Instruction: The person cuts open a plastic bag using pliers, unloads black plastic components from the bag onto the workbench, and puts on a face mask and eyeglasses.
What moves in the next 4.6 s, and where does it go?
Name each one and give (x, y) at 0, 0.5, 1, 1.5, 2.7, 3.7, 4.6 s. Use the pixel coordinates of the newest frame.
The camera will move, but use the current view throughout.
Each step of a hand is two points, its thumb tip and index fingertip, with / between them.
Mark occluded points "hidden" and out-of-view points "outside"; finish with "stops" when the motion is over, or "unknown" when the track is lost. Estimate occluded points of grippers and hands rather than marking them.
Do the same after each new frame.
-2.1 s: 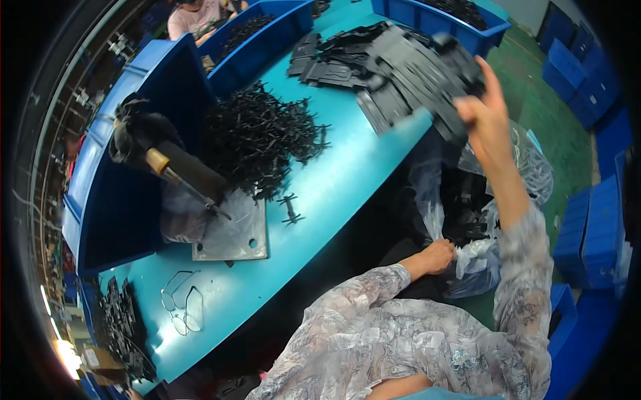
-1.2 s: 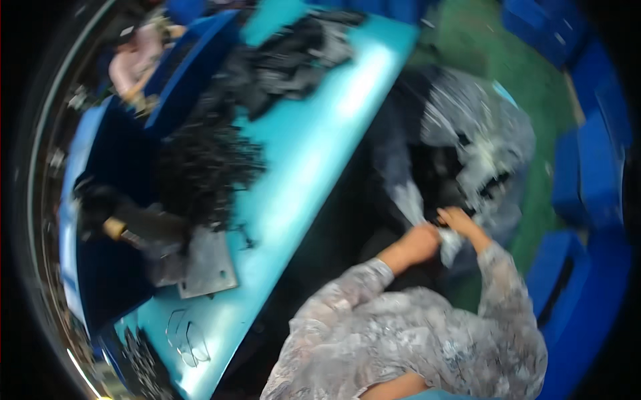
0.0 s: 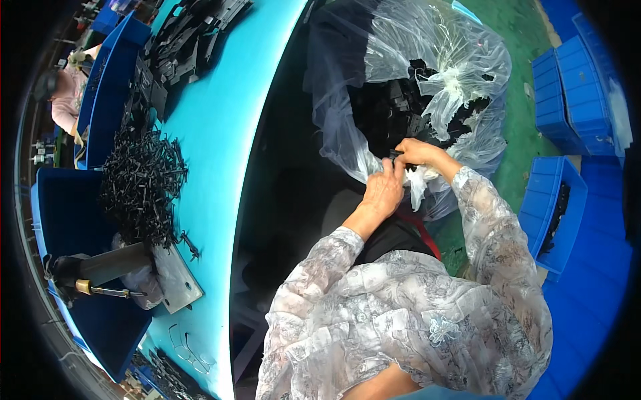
large clear plastic bag of black parts: (413, 102) (412, 98) (412, 109) (411, 97) (402, 86) (409, 102) (407, 92)
bunch of black plastic chassis plates: (403, 145) (415, 140) outside (184, 33) stops
left hand: (402, 185)/(396, 172) (396, 189)/(392, 188) stops
right hand: (397, 164)/(403, 162) (421, 127)/(425, 128) outside (406, 147)/(411, 146) (369, 151)/(361, 140) (465, 12)/outside (401, 140)/(401, 136)

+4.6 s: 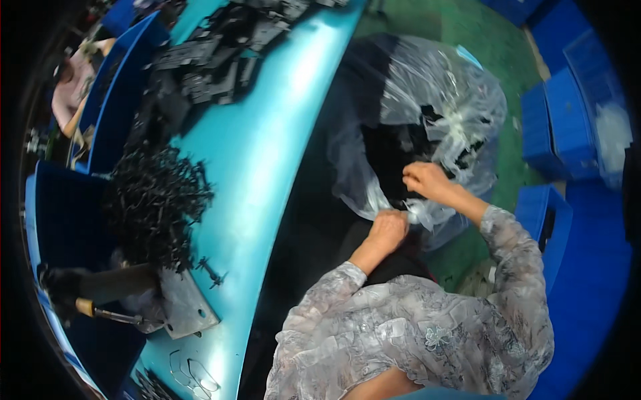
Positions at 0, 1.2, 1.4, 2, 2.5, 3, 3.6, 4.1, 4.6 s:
large clear plastic bag of black parts: (416, 135) (413, 147) stops
bunch of black plastic chassis plates: hidden hidden hidden hidden hidden (422, 191) (419, 193) (421, 191) (423, 175)
left hand: (408, 224)/(401, 224) (407, 240)/(402, 236) stops
right hand: (410, 180)/(409, 176) (420, 194)/(414, 179) (429, 202)/(410, 178) (424, 173)/(425, 168) (438, 200)/(416, 176) (438, 171)/(430, 158) (429, 200)/(423, 191) (438, 214)/(432, 205) (443, 205)/(440, 190)

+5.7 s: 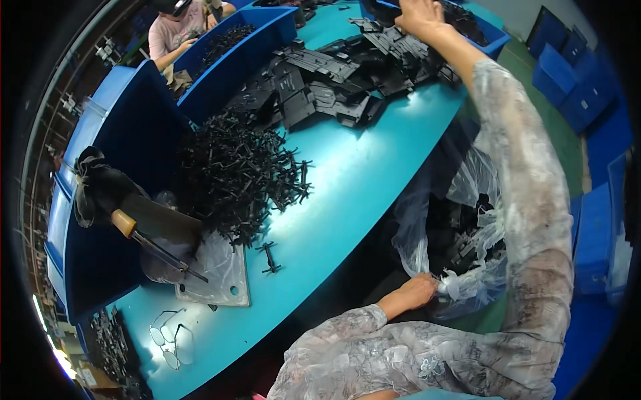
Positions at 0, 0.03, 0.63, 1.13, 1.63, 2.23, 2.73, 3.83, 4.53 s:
large clear plastic bag of black parts: (456, 228) (456, 228) (467, 216) (464, 221) (471, 223) (468, 214) (463, 218) (463, 219) (454, 222)
bunch of black plastic chassis plates: (403, 45) (401, 46) (399, 92) (399, 92) (399, 92) hidden hidden hidden hidden
left hand: (433, 294)/(431, 291) (433, 294)/(431, 291) (432, 295)/(429, 294) (429, 297)/(426, 293) (430, 293)/(428, 290) (430, 292)/(429, 290) (433, 294)/(431, 289) (422, 284)/(438, 264) (409, 265)/(409, 260)
right hand: (402, 22)/outside (394, 25)/outside (447, 247)/(452, 247) (421, 267)/(421, 261) (428, 271)/(430, 268) (402, 200)/(401, 187) (443, 241)/(446, 233) (430, 279)/(430, 278) (422, 264)/(425, 263)

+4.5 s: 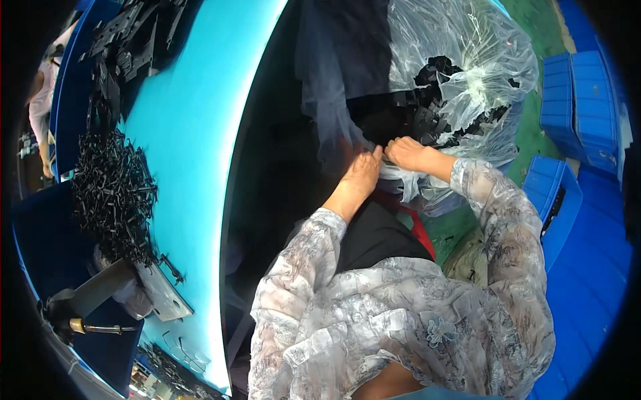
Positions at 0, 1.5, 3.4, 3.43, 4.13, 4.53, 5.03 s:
bunch of black plastic chassis plates: hidden hidden hidden hidden (386, 136) (390, 135) (402, 133)
left hand: (374, 165)/(373, 159) (383, 182)/(374, 182) (381, 184)/(376, 185) (381, 184)/(377, 185) (382, 184)/(375, 185) (385, 186)/(376, 184) (385, 189)/(378, 186)
right hand: (394, 156)/(397, 154) (405, 158)/(407, 134) (403, 161)/(395, 146) (398, 160)/(388, 143) (386, 166)/(376, 144) (386, 164)/(379, 148) (409, 160)/(409, 142)

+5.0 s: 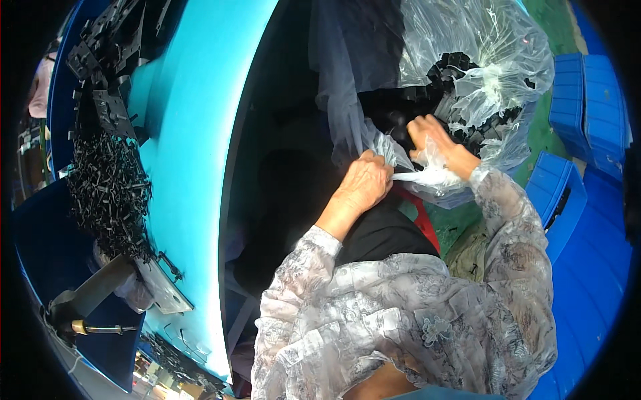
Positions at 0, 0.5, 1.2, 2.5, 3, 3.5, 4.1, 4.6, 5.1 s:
large clear plastic bag of black parts: (433, 92) (442, 79) (420, 106) (435, 96) (429, 95) (428, 100) (427, 107) (435, 106) (435, 99)
bunch of black plastic chassis plates: (409, 122) (467, 106) (88, 109) (157, 168) stops
bunch of black plastic chassis plates: hidden hidden hidden (440, 125) (439, 124) (444, 119) (445, 113) (450, 121) (471, 126)
left hand: (390, 181)/(384, 178) (393, 180)/(387, 176) (400, 170)/(393, 167) (388, 184)/(379, 183) (389, 184)/(379, 184) (390, 183)/(383, 180) stops
right hand: (416, 150)/(417, 132) (467, 133)/(499, 115) unknown

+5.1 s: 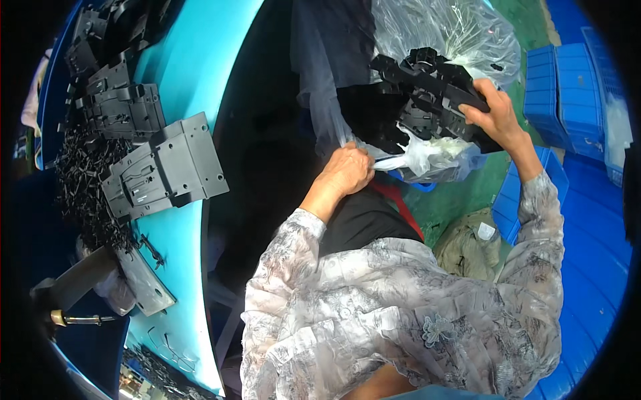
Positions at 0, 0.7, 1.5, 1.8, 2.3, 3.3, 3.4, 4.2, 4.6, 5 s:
large clear plastic bag of black parts: (406, 85) (398, 83) (410, 95) (400, 97) (393, 104) (370, 187) stops
bunch of black plastic chassis plates: (439, 95) (486, 51) outside outside (136, 22) (74, 210) stops
left hand: (372, 171)/(366, 168) (372, 172)/(368, 166) (380, 166)/(375, 157) (380, 160)/(375, 156) (378, 159)/(376, 148) outside outside outside outside outside
right hand: (468, 108)/(472, 88) (514, 35)/(522, 26) unknown

